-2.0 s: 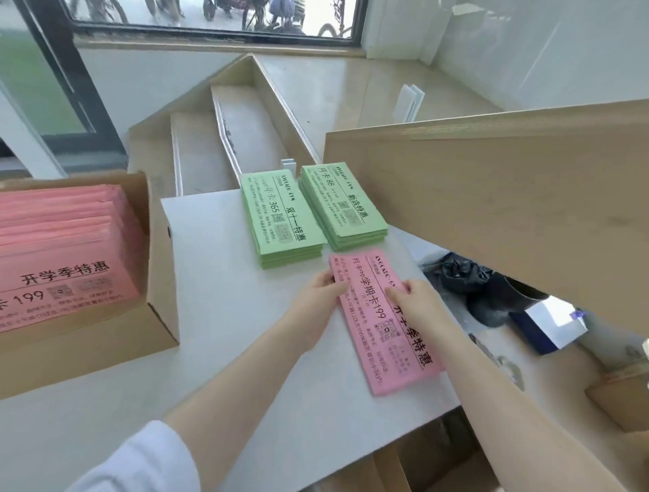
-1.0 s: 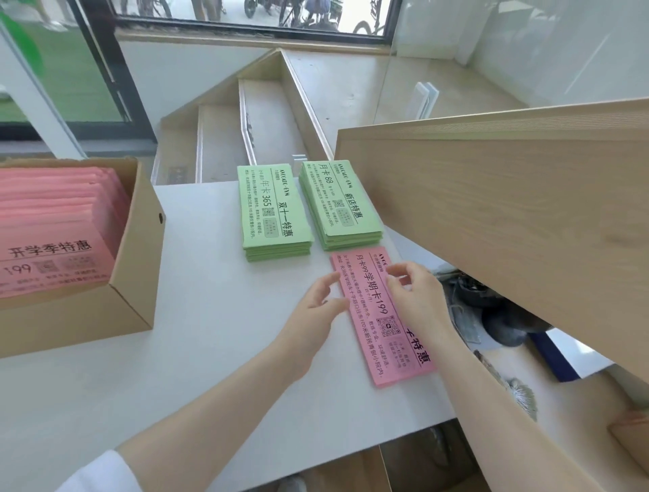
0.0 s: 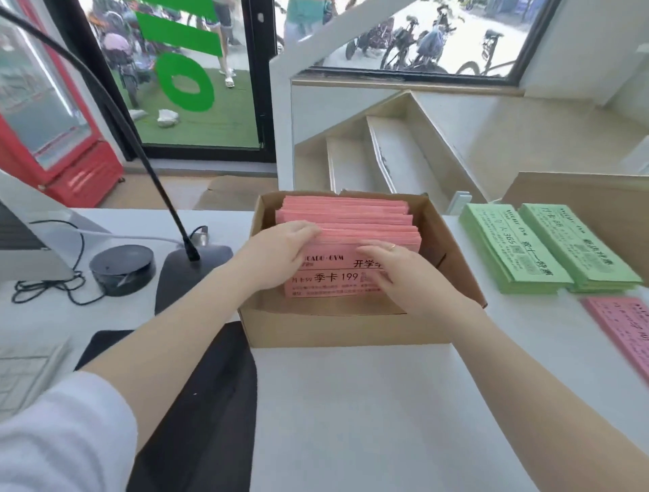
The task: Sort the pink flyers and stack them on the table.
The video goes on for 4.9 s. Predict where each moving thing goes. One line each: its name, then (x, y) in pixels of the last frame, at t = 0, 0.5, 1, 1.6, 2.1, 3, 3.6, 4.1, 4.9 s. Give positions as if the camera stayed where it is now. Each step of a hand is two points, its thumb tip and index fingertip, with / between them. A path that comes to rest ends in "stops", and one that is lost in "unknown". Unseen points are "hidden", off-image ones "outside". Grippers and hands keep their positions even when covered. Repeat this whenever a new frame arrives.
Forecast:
bundle of pink season-card flyers: (337, 270) (346, 270) (363, 269) (429, 407) (443, 397) (645, 422) outside (641, 370) outside
left hand: (302, 243)/(321, 221) (312, 256)/(325, 217) (328, 259)/(330, 250) (404, 425)/(414, 429) (409, 432)/(422, 416) outside (633, 336)/(627, 326) (639, 339)/(636, 308) (633, 349)/(636, 331)
right hand: (368, 267)/(355, 244) (379, 269)/(363, 248) (412, 252)/(409, 246) (534, 431)/(527, 427) (555, 465)/(550, 443) outside outside outside (642, 346)/(621, 338)

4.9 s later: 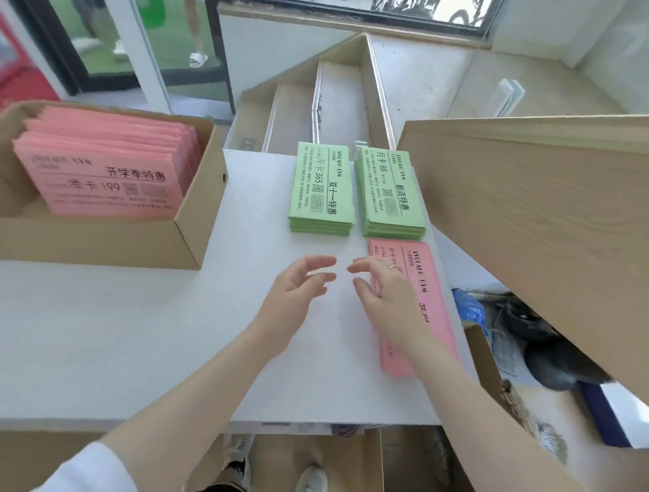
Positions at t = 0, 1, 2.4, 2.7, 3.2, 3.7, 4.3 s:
bundle of pink season-card flyers: (103, 183) (55, 170) (54, 336) (85, 343) (139, 336) (212, 358) (395, 301)
left hand: (328, 277)/(338, 261) (45, 165)/(61, 120) outside/(2, 301) (25, 326)/(21, 304) (62, 336)/(78, 311) (144, 318)/(152, 304) (355, 264)/(364, 258)
right hand: (357, 279)/(344, 270) (108, 171)/(103, 146) (111, 316)/(124, 304) (139, 341)/(146, 334) (178, 347)/(178, 331) (265, 367)/(268, 349) (407, 294)/(407, 284)

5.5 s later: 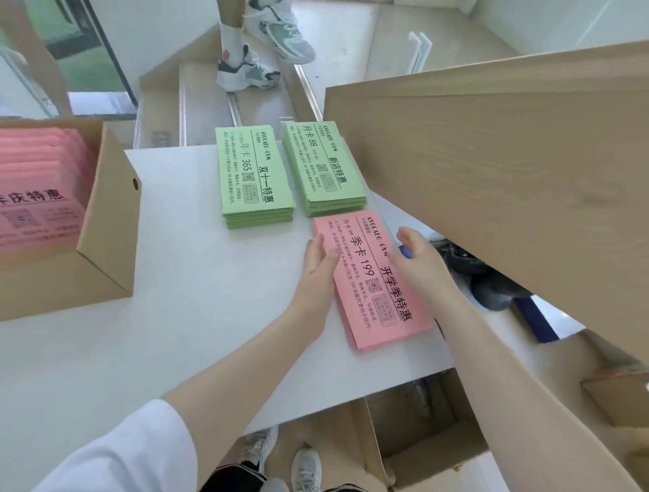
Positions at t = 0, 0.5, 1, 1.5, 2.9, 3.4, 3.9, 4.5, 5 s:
bundle of pink season-card flyers: (370, 277) (381, 264) stops
bundle of pink anniversary flyers: (30, 211) (30, 211) (30, 211) (9, 221) (21, 373) (45, 356) (126, 381) (287, 314) (285, 298)
left hand: (338, 249)/(324, 228) (120, 288)/(127, 260) outside outside outside outside (1, 340)/(18, 323) (237, 270)/(247, 261) (261, 271)/(267, 256)
right hand: (389, 248)/(393, 225) (232, 256)/(208, 252) outside outside outside (47, 366)/(26, 356) (135, 379)/(140, 374) (317, 326)/(321, 325) (319, 347)/(323, 338)

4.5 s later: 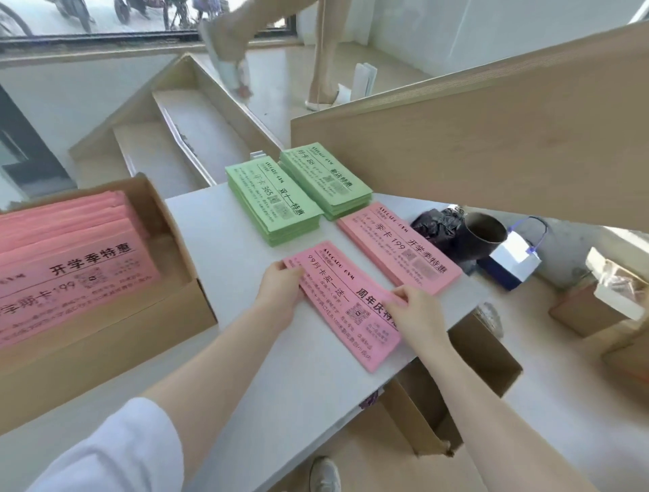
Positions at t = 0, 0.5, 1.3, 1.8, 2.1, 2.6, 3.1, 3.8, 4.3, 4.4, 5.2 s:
bundle of pink anniversary flyers: (347, 302) (342, 289) (339, 271) stops
bundle of pink semester-card flyers: (66, 284) (66, 284) (66, 284) (56, 291) (79, 294) (48, 300) (180, 394) (203, 381) (266, 341) (298, 333) (338, 302)
left hand: (302, 274)/(306, 264) (325, 267)/(321, 256) outside/(10, 280) outside outside outside (49, 460)/(31, 459) (90, 465)/(92, 431) (175, 343)/(200, 328) (206, 315)/(212, 302) (323, 284)/(318, 263)
right hand: (384, 297)/(385, 297) (387, 316)/(390, 306) (87, 262)/(68, 259) (60, 276)/(37, 258) (68, 283)/(64, 283) (6, 294)/(19, 281) (225, 388)/(233, 388) (261, 388)/(243, 384) (269, 331)/(260, 322) (290, 310)/(278, 310) (344, 280)/(357, 266)

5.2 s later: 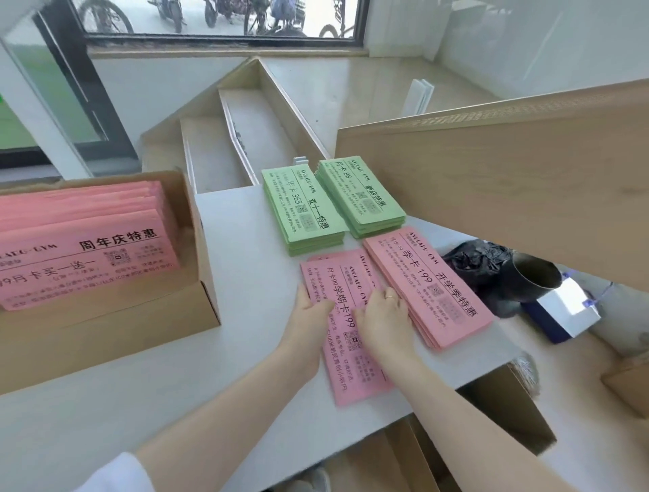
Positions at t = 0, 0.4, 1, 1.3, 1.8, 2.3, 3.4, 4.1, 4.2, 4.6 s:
bundle of pink anniversary flyers: (352, 294) (352, 294) (319, 268) (324, 295) (360, 314) (364, 317) hidden hidden hidden hidden
bundle of pink semester-card flyers: (349, 325) (344, 326) (354, 333) (337, 342) (348, 344) (351, 344) (351, 312) (349, 308) (348, 300) (348, 300)
left hand: (331, 306)/(331, 283) (319, 299)/(318, 290) (309, 303)/(302, 256) (293, 321)/(289, 290) (297, 319)/(301, 297) (305, 315)/(310, 291) (320, 316)/(325, 279) (336, 293)/(313, 258) (325, 289)/(308, 250) (45, 252)/(70, 232)
right hand: (356, 305)/(374, 292) (350, 299)/(357, 298) (364, 307)/(313, 272) (358, 338)/(366, 317) (386, 370)/(398, 341) (391, 368)/(400, 355) (392, 346)/(395, 355) (378, 304)/(374, 316) (351, 286)/(346, 297) (121, 233)/(113, 240)

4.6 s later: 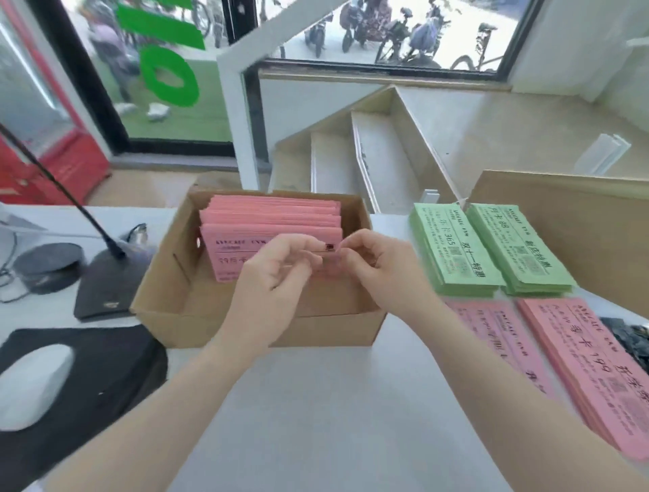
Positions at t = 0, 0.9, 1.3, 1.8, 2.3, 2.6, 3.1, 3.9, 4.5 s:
bundle of pink anniversary flyers: (259, 250) (271, 271) (307, 297) (330, 422) (347, 425) (384, 422) (495, 404) (515, 377) (497, 356)
left hand: (309, 260)/(328, 249) (231, 254)/(247, 231) (239, 290)/(271, 273) (271, 417)/(271, 412) (273, 437)/(281, 406) (311, 402)/(324, 388) (426, 363)/(439, 356) (464, 325)/(462, 317) (471, 334)/(488, 320)
right hand: (341, 251)/(336, 256) (293, 260)/(291, 256) (331, 306)/(329, 293) (376, 440)/(383, 437) (412, 456)/(407, 434) (456, 454)/(444, 426) (563, 471)/(569, 448) (568, 434)/(570, 468) (537, 378)/(538, 418)

